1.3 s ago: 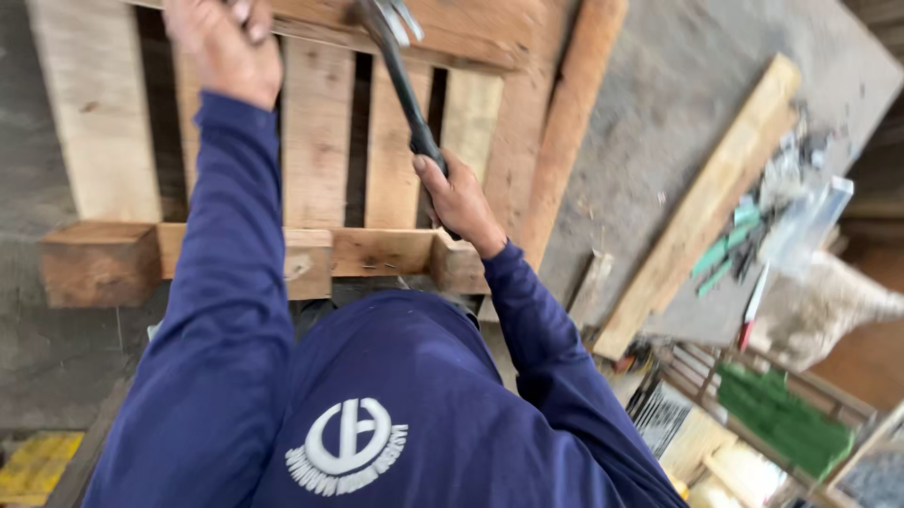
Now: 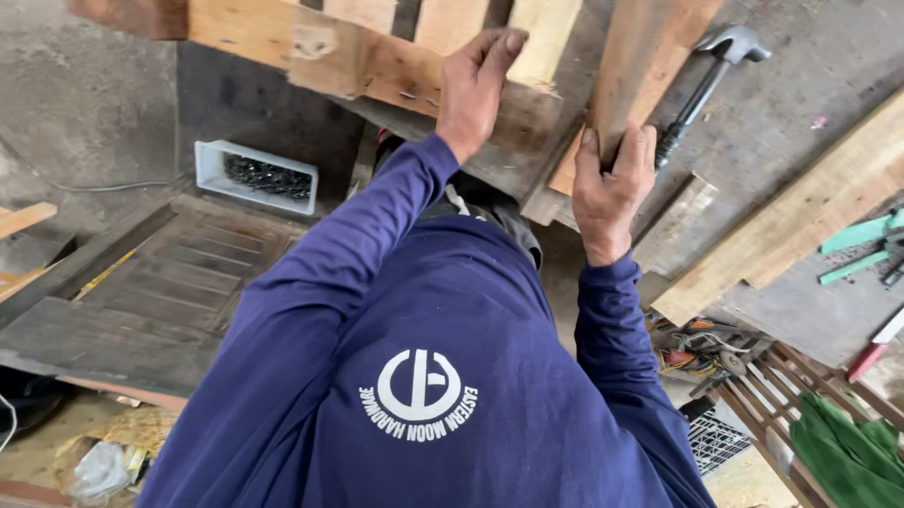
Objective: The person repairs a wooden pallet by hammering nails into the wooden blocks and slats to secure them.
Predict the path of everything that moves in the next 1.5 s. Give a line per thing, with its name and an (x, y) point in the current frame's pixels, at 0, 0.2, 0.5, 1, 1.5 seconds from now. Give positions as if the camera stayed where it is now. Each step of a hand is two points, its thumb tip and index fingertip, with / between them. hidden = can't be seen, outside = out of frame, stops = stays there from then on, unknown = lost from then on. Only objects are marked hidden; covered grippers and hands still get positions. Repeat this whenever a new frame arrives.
wide light-brown wooden plank: (631, 59) (389, 37) (363, 25) (294, 4) (342, 5)
left hand: (502, 42)/(511, 48) (329, 92)/(346, 94) (208, 17)/(226, 50) (242, 4)/(237, 22) outside/(248, 1)
right hand: (586, 132)/(615, 107) (456, 142)/(472, 90) (443, 145)/(448, 101) (554, 124)/(570, 111) (559, 116)/(565, 97)

